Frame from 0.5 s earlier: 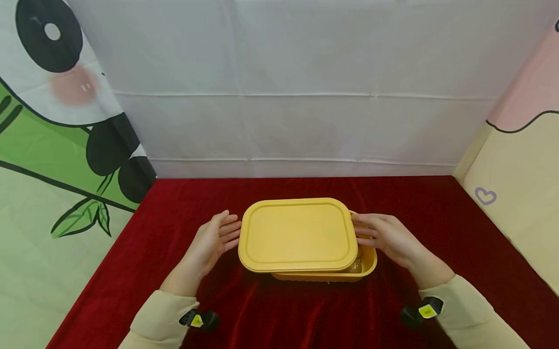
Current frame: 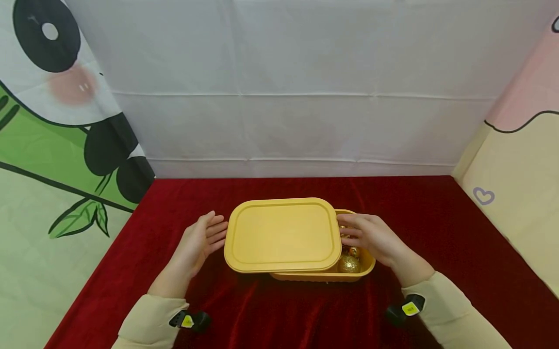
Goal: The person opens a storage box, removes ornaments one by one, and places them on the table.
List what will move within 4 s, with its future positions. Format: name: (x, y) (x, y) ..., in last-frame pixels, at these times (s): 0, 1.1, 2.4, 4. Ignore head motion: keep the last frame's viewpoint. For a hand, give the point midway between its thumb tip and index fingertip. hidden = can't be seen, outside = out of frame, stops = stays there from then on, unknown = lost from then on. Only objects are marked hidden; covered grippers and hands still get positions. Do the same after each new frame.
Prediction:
yellow plastic lid: (283, 235) (251, 235) (218, 239) (187, 243)
left hand: (212, 212) (182, 213) (154, 219) (132, 225)
right hand: (331, 217) (300, 216) (263, 219) (219, 226)

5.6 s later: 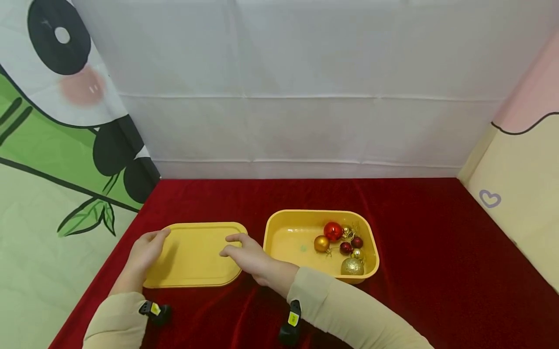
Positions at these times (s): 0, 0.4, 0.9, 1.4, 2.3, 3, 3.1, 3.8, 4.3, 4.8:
smooth orange-gold ball ornament: (321, 243) (321, 243) (321, 243) (321, 243) (321, 243) (322, 242) (322, 242) (322, 243) (320, 238) (327, 233)
left hand: (156, 228) (181, 220) (216, 220) (242, 226) (261, 228) stops
right hand: (216, 245) (224, 243) (246, 242) (262, 247) (295, 240) (309, 240) (310, 241) (315, 243) (313, 240) (319, 234)

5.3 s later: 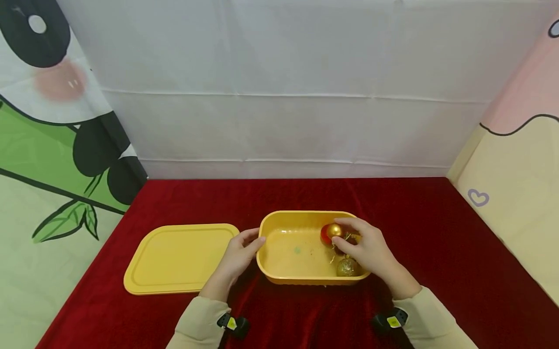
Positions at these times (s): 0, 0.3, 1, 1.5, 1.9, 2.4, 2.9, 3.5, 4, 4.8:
smooth orange-gold ball ornament: (335, 231) (346, 228) (369, 223) (383, 226) (391, 226) (399, 229) (397, 229) stops
right hand: (326, 230) (337, 227) (361, 221) (374, 225) (383, 224) (390, 226) (388, 228) (381, 223) (360, 223) (340, 239)

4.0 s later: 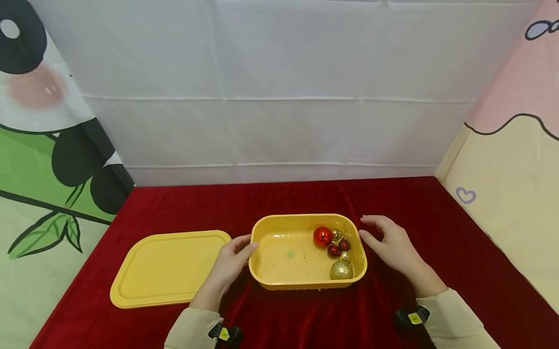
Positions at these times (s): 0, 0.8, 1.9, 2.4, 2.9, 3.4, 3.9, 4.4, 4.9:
large glittery gold ball ornament: (341, 270) (341, 270) (340, 271) (340, 271) (336, 267) (334, 256) (336, 248) (343, 241) (353, 234)
right hand: (352, 225) (333, 242) (331, 270) (331, 272) (323, 264) (324, 254) (328, 246) (338, 239) (348, 233)

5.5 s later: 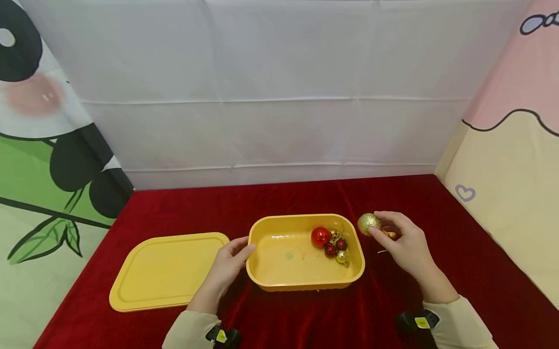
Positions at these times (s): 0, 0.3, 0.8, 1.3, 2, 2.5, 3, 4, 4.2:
large glittery gold ball ornament: (369, 225) (379, 220) (396, 216) (405, 217) (410, 226) (408, 230) (406, 230) hidden hidden
right hand: (365, 223) (374, 218) (389, 214) (398, 212) (401, 222) (399, 227) (396, 226) (369, 223) unknown

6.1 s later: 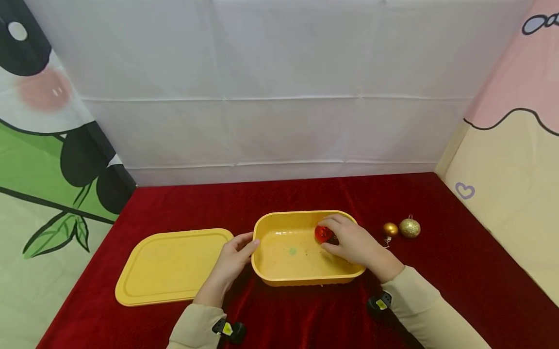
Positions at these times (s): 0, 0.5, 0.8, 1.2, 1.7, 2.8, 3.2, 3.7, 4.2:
large shiny red ball ornament: (323, 234) (324, 233) (324, 234) (325, 232) (331, 231) (352, 223) (363, 231) (371, 225) (372, 225)
right hand: (312, 235) (310, 235) (310, 234) (311, 232) (317, 232) (343, 224) (353, 231) (364, 225) (366, 226)

